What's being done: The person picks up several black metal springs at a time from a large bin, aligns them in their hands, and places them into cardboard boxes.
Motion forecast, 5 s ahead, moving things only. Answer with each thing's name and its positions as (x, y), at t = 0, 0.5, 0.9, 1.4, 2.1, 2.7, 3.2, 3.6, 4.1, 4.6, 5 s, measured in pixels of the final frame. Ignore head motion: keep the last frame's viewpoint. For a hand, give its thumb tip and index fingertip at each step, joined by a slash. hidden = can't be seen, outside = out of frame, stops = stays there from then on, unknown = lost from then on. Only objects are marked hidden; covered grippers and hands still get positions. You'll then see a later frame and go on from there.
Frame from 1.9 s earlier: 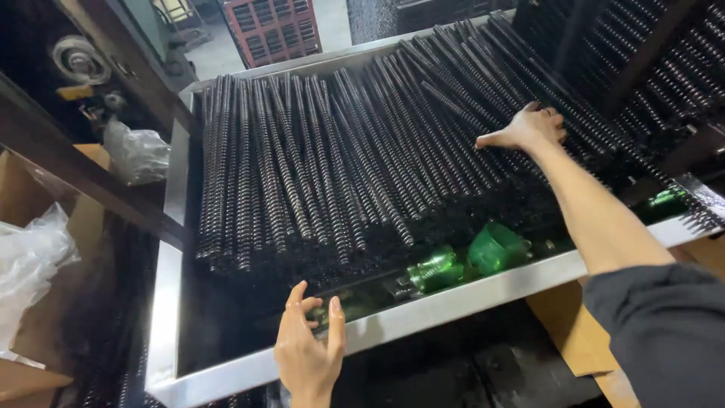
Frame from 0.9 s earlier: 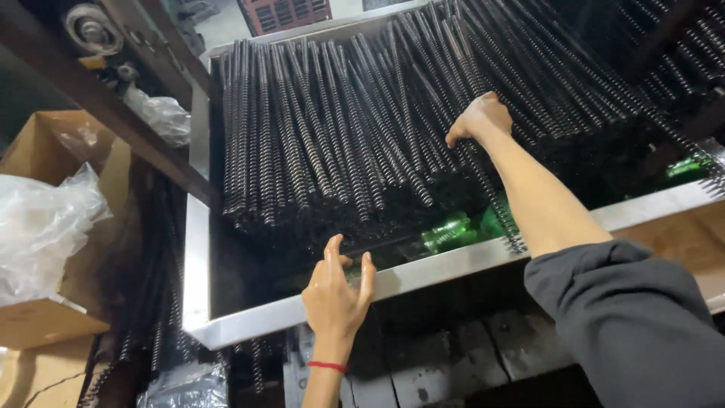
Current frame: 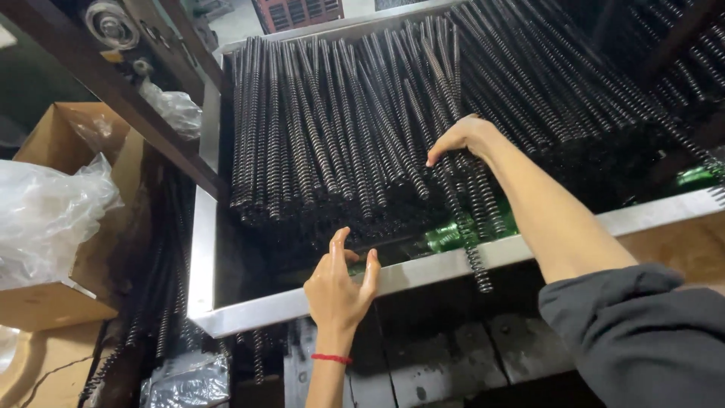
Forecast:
bundle of black metal springs: (458, 153) (460, 162) (458, 163) (465, 168) (469, 207) (509, 236) (460, 233) (471, 286) (454, 286) (454, 309) (434, 319)
single black metal spring: hidden hidden hidden hidden hidden hidden hidden hidden hidden (443, 116) (427, 113)
left hand: (373, 253)/(349, 230) (372, 256)/(350, 231) (370, 255)/(351, 234) (374, 255)/(355, 240) (469, 200)/(474, 206) (519, 166)/(518, 177) (532, 275)/(432, 186) (520, 313)/(477, 253) (504, 306)/(457, 268) (482, 280)/(487, 269) (460, 286)/(461, 278)
right hand: (425, 165)/(470, 130) (425, 168)/(470, 133) (424, 167)/(481, 127) (438, 178)/(435, 163) (459, 213)/(460, 216) (495, 295)/(496, 278) (450, 318)/(492, 198) (446, 338)/(465, 211) (446, 318)/(443, 242) (470, 186)/(447, 176) (433, 152)/(456, 157)

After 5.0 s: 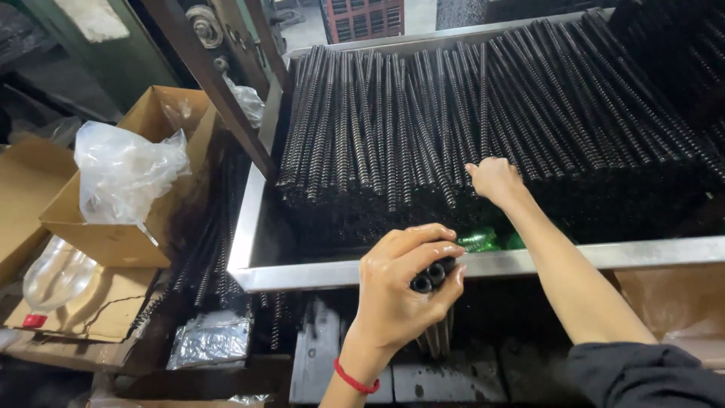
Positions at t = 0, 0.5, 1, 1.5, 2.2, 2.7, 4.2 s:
bundle of black metal springs: (433, 286) (424, 291) (446, 282) (454, 265) (459, 273) (454, 294) outside
single black metal spring: (467, 127) (486, 152) (488, 193) (486, 241) (500, 268) hidden hidden
left hand: (459, 262)/(460, 254) (452, 268)/(451, 260) (475, 260)/(478, 251) (484, 254)/(465, 211) (502, 274)/(461, 217) (488, 304)/(430, 235) outside
right hand: (467, 163)/(489, 171) (499, 197)/(503, 220) (494, 156)/(478, 180) (501, 248)/(465, 243) (443, 370)/(456, 334) (431, 338)/(445, 305) outside

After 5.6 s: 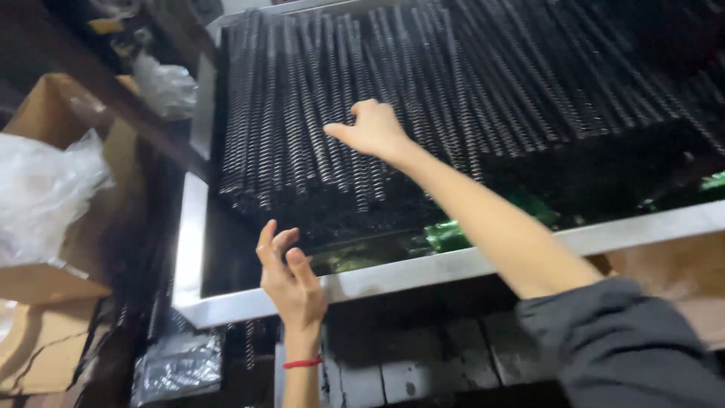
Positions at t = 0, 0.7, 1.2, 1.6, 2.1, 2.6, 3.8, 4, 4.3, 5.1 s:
bundle of black metal springs: (357, 113) (315, 123) (318, 118) (319, 122) (334, 123) (335, 147) (367, 241) (381, 261) (392, 235) (443, 297)
left hand: (290, 250)/(272, 223) (280, 252)/(270, 229) (285, 263)/(279, 242) (284, 264)/(277, 246) (305, 263)/(293, 246) (297, 243)/(301, 239) (353, 168)/(370, 172) (395, 216)/(389, 217) (452, 301)/(398, 236) (497, 345)/(450, 279)
right hand: (324, 129)/(351, 115) (278, 153)/(332, 103) (294, 151)/(348, 92) (290, 149)/(348, 96) (309, 149)/(356, 110) (319, 183)/(363, 138) (374, 279)/(367, 283) (387, 363)/(391, 305) (397, 361)/(441, 237) (424, 359)/(455, 233)

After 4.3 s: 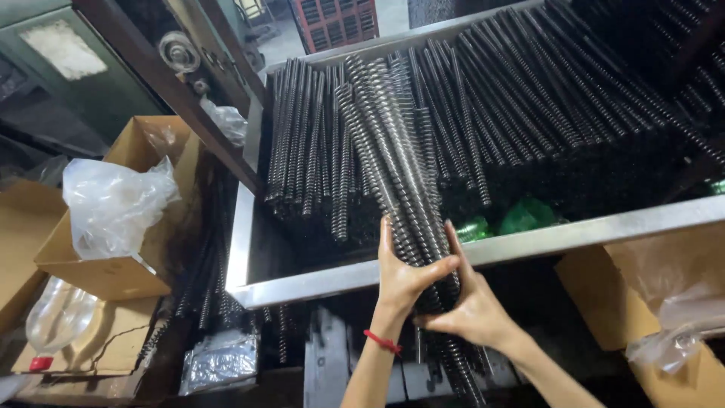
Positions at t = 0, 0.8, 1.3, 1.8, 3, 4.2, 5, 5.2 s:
bundle of black metal springs: (410, 215) (452, 259) (448, 267) (449, 262) (431, 288) (450, 265) (501, 261) (653, 285)
single black metal spring: (470, 130) (470, 130) (470, 130) (470, 130) (506, 258) hidden hidden hidden
left hand: (457, 258)/(415, 215) (492, 286)/(453, 236) (480, 280)/(441, 238) (497, 272)/(437, 230) (477, 271)/(449, 279) (475, 273)/(439, 229) (540, 303)/(503, 274) (721, 320)/(660, 264)
right hand: (416, 321)/(451, 220) (438, 315)/(461, 214) (443, 312)/(453, 235) (439, 314)/(445, 236) (487, 168)/(481, 184) (422, 318)/(427, 276) (459, 337)/(467, 306) (553, 365)/(598, 328)

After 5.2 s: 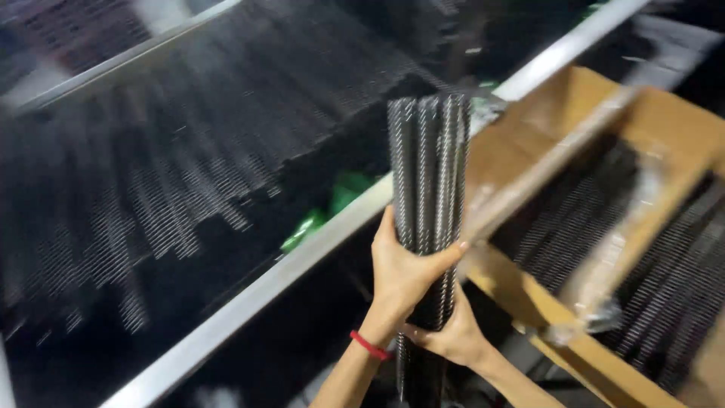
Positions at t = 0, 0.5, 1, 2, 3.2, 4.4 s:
bundle of black metal springs: (428, 227) (622, 220) (580, 225) hidden hidden hidden
bundle of black metal springs: hidden hidden hidden (343, 39) (352, 51) (347, 50)
left hand: (464, 244)/(418, 212) (681, 170)/(648, 154) (569, 217)/(555, 228) (156, 295)/(136, 289) (173, 289)/(159, 288) (200, 301)/(171, 297)
right hand: (397, 330)/(417, 276) (585, 220)/(604, 204) (552, 252)/(565, 251) (336, 52)/(378, 31) (335, 49)/(352, 42) (325, 61)/(347, 40)

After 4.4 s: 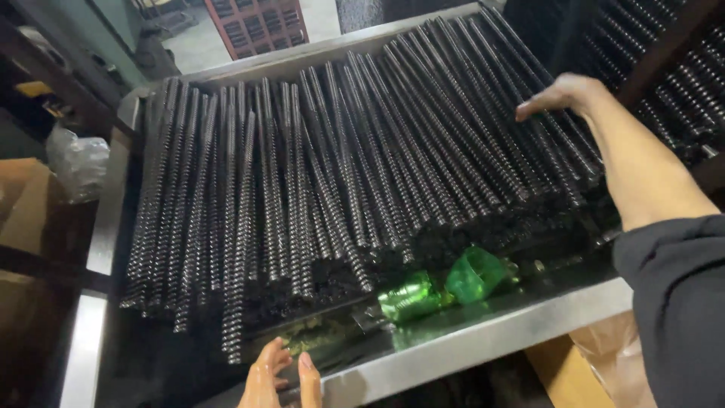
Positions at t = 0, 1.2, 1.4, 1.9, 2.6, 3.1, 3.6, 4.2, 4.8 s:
bundle of black metal springs: (544, 113) (539, 221) (515, 308) (404, 388) outside outside outside outside outside
single black metal spring: hidden hidden hidden hidden hidden (457, 146) (449, 267) outside hidden
left hand: (304, 358)/(276, 337) (313, 342)/(302, 333) (445, 373)/(387, 296) outside/(409, 395) outside outside outside outside outside
right hand: (514, 119)/(544, 101) (529, 196)/(508, 230) (496, 336)/(483, 327) outside/(430, 354) (430, 335)/(397, 312) (457, 166)/(482, 162) (439, 181)/(443, 198) outside/(399, 376) outside

